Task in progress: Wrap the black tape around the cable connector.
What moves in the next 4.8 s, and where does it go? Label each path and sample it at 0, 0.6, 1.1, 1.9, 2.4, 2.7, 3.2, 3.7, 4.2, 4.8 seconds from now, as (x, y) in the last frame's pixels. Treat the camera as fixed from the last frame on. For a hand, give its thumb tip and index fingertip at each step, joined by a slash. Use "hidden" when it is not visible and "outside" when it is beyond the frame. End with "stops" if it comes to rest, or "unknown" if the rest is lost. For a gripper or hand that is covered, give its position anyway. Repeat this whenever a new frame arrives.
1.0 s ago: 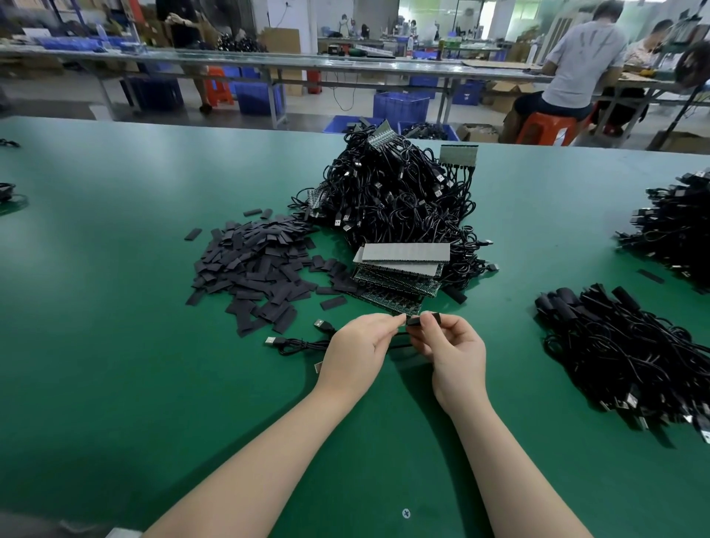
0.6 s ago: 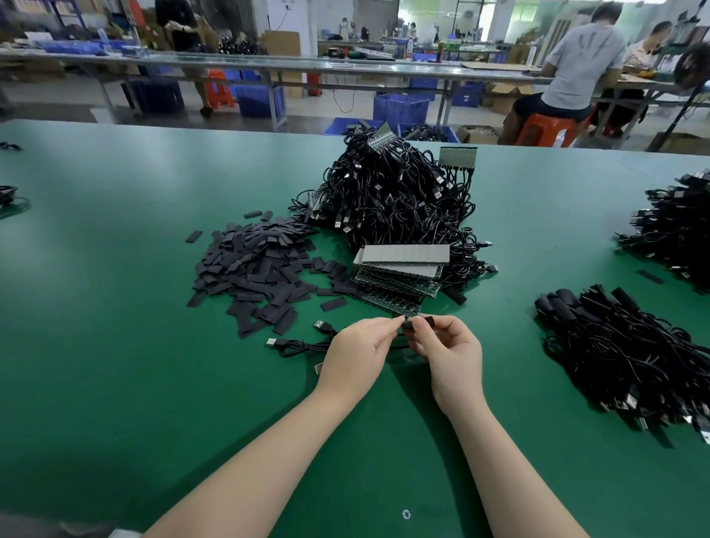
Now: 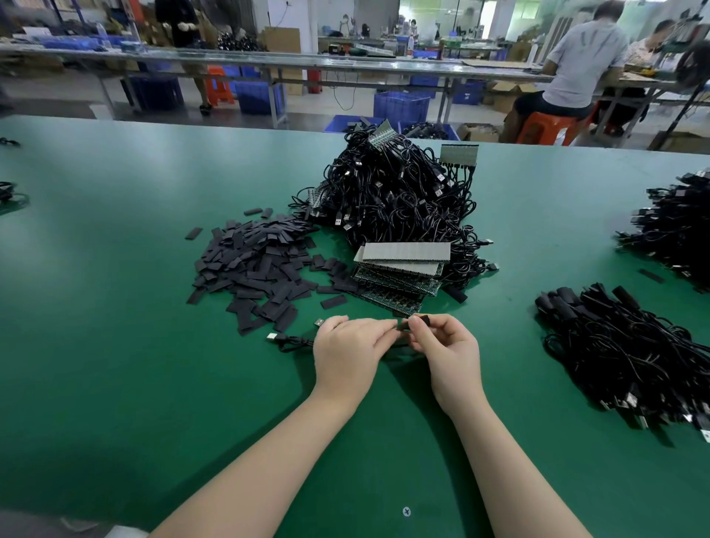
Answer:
right hand: (410, 321)/(411, 323) (418, 317)/(421, 319) (408, 323)/(411, 321) (415, 316)/(422, 311) (413, 317)/(414, 317) (415, 316)/(417, 315) (413, 316)/(409, 310) (409, 318)/(403, 326) (411, 317)/(405, 327) (410, 319)/(408, 314)

